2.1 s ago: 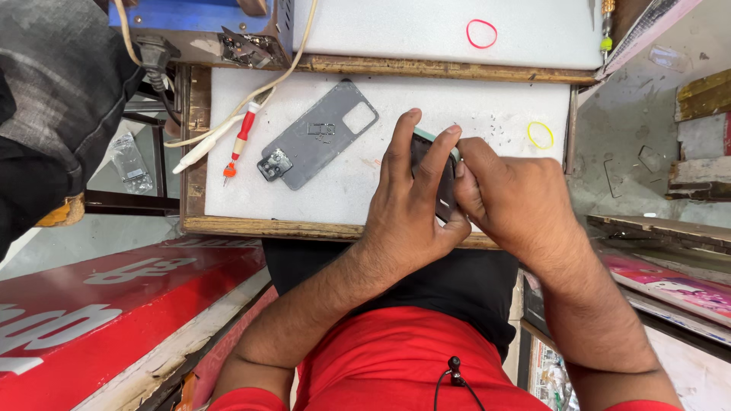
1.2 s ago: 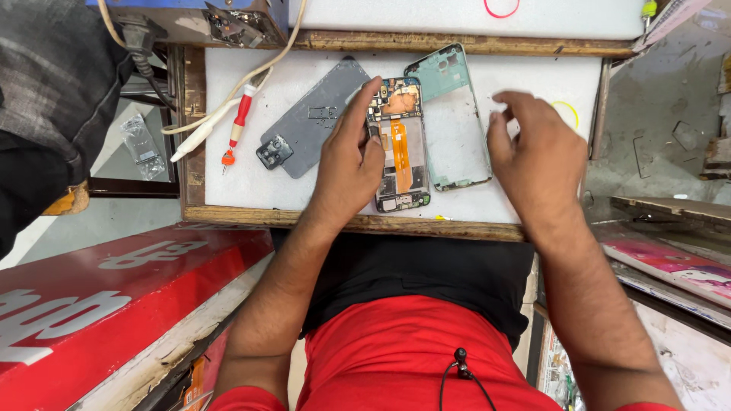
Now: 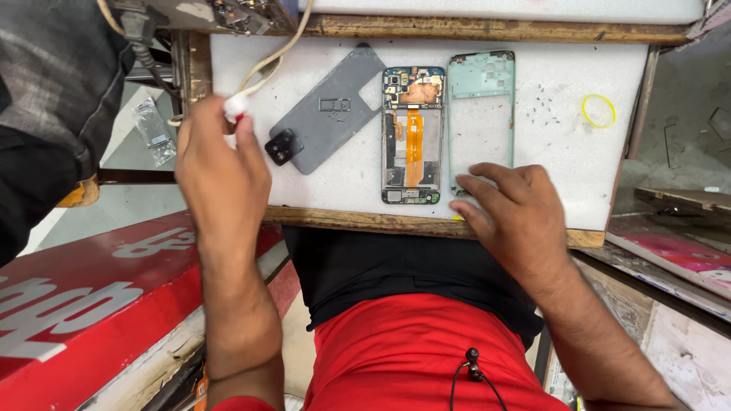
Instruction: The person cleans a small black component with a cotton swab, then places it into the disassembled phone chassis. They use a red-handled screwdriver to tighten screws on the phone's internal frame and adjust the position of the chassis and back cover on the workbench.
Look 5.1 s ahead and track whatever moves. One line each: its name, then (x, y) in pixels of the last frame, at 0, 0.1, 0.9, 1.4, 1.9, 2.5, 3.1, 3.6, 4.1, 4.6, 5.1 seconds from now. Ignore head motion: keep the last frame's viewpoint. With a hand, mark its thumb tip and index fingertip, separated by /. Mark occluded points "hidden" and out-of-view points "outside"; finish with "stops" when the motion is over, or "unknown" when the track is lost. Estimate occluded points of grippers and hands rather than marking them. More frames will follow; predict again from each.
mint green phone frame: (481, 123) (482, 119) (504, 116) stops
red-handled screwdriver: (238, 114) (310, 166) (380, 190) (409, 211) hidden hidden hidden hidden hidden (411, 200) (379, 196)
left hand: (247, 119)/(228, 99) (295, 164)/(257, 137) (383, 189)/(372, 169) (412, 216)/(425, 204) (405, 199)/(404, 180) (407, 209)/(424, 193) (423, 203)/(416, 186) (408, 201)/(422, 185) (410, 201)/(432, 181) (414, 206)/(408, 178) (404, 197)/(385, 167)
right hand: (454, 206)/(462, 176) (459, 204)/(467, 175) (421, 208)/(422, 184) (430, 212)/(425, 184) (443, 203)/(426, 182) (442, 207)/(431, 185) (449, 202)/(436, 183) (446, 202)/(436, 185) (445, 205)/(438, 185) (440, 207)/(432, 188) (431, 205)/(424, 186)

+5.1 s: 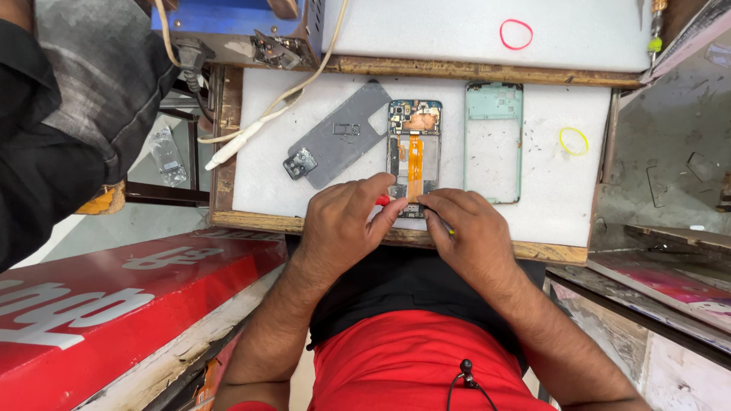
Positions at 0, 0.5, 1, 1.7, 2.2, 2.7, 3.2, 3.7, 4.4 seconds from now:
red-handled screwdriver: (384, 200) (325, 177) (258, 174) (266, 174) stops
white cleaning brush (swab): (248, 132) (248, 132) (248, 132) (248, 132) (248, 132) (248, 132) (248, 132) (248, 132) (263, 112)
small black phone component: (411, 211) (411, 211) (411, 211) (409, 209) (430, 190) (464, 186) (463, 179) (464, 176) (488, 181)
left hand: (405, 206)/(388, 178) (341, 171)/(302, 136) (267, 163)/(229, 141) (399, 218)/(399, 198) (409, 204)/(417, 180) (454, 189)/(458, 161) (452, 183)/(452, 162) (431, 174)/(428, 152) (241, 149)/(240, 131)
right hand: (428, 216)/(422, 198) (422, 219)/(421, 199) (426, 217)/(421, 196) (437, 219)/(419, 193) (449, 197)/(443, 174) (474, 193)/(478, 170) (465, 190)/(469, 178) (461, 181)/(460, 169) (489, 190)/(480, 168)

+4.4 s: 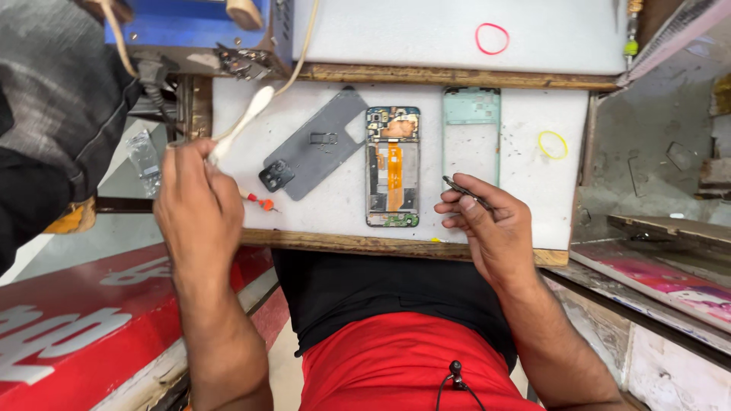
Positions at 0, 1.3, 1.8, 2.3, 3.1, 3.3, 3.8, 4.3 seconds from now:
white cleaning brush (swab): (234, 131) (449, 216) (443, 207) (425, 190) (444, 214) (422, 196) (416, 195) (407, 195)
small black phone component: (466, 192) (481, 206) (486, 204) (488, 209) (482, 210) (479, 211) (477, 211) (477, 227)
left hand: (213, 170)/(211, 151) (423, 232)/(426, 210) (421, 228)/(424, 207) (417, 225)/(417, 203) (419, 229)/(421, 207) (414, 222)/(415, 204) (399, 215)/(400, 195) (395, 218)/(397, 200)
right hand: (466, 202)/(457, 179) (479, 207)/(485, 208) (485, 211)/(492, 206) (491, 215)/(497, 214) (480, 211)/(489, 211) (485, 219)/(492, 217) (490, 213)/(490, 214) (491, 232)/(492, 231)

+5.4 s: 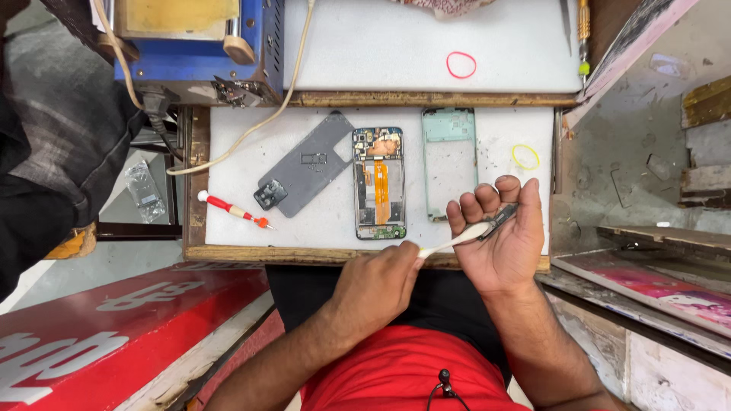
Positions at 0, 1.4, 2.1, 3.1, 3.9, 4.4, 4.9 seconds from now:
white cleaning brush (swab): (440, 247) (416, 199) (401, 214) (354, 205) (335, 259) (356, 261) (345, 246)
small black phone component: (498, 220) (452, 218) (461, 225) (451, 232) (423, 246) (420, 236) (417, 236)
left hand: (424, 260)/(412, 257) (434, 227)/(430, 213) (395, 238)/(393, 233) (344, 235)/(340, 232) (331, 281)/(319, 292) (348, 275)/(332, 280) (342, 252)/(313, 254)
right hand: (536, 185)/(505, 187) (493, 217)/(454, 185) (453, 224)/(462, 220) (444, 227)/(451, 225) (414, 249)/(418, 241) (417, 241)/(423, 236) (415, 241)/(421, 235)

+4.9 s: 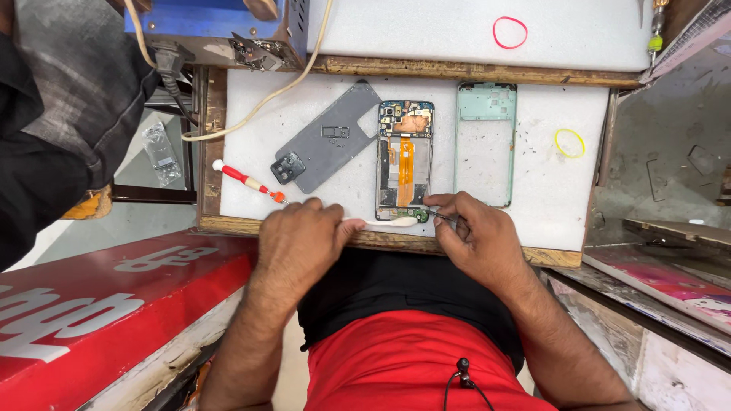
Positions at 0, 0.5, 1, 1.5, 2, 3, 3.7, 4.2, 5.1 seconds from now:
white cleaning brush (swab): (368, 223) (384, 217) (362, 220) (349, 222) (343, 224) (346, 222) (381, 37) stops
small black phone component: (445, 218) (448, 217) (450, 213) (450, 215) (450, 215) (451, 216) (471, 217) (447, 216) (401, 214)
left hand: (364, 229)/(333, 227) (374, 222)/(348, 202) (361, 222)/(335, 208) (352, 226)/(326, 211) (347, 228)/(320, 215) (337, 224)/(312, 220) (442, 229)/(442, 199) (415, 370)/(421, 360) (378, 227)/(383, 213)
right hand: (443, 223)/(450, 217) (444, 223)/(453, 219) (446, 217)/(455, 215) (445, 220)/(454, 218) (446, 221)/(455, 217) (446, 224)/(455, 219) (466, 221)/(477, 216) (543, 276)/(528, 270) (432, 221)/(432, 209)

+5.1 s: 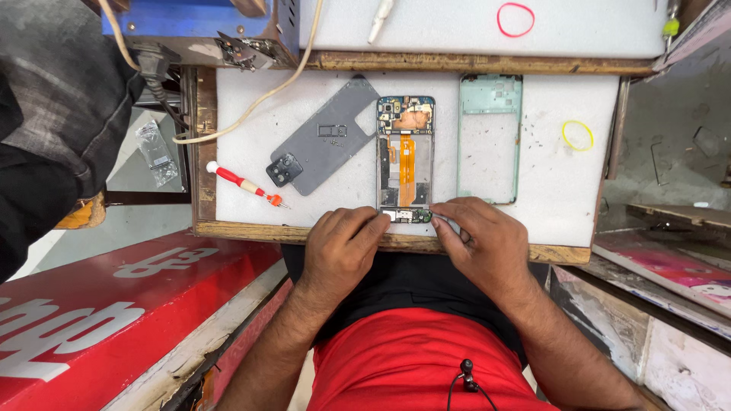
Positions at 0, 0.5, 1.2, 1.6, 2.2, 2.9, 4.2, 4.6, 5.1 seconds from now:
open phone chassis with orange flex cable: (405, 159) (405, 159) (405, 159) (405, 159) (405, 159) (422, 151) stops
mint green phone frame: (489, 139) (489, 139) (489, 139) (489, 139) (489, 139) (489, 139) (489, 139) (505, 141) (429, 142)
left hand: (380, 229)/(385, 215) (393, 231)/(383, 209) (393, 223)/(387, 208) (392, 225)/(386, 205) (389, 233)/(388, 215) (417, 224)/(402, 179) (339, 157)/(324, 155) (462, 212)/(472, 193) (352, 205)/(372, 193)
right hand: (437, 222)/(436, 209) (432, 223)/(433, 211) (437, 217)/(437, 207) (437, 218)/(433, 208) (435, 221)/(435, 210) (464, 228)/(455, 220) (520, 218)/(513, 212) (539, 217)/(534, 209) (544, 222)/(541, 215)

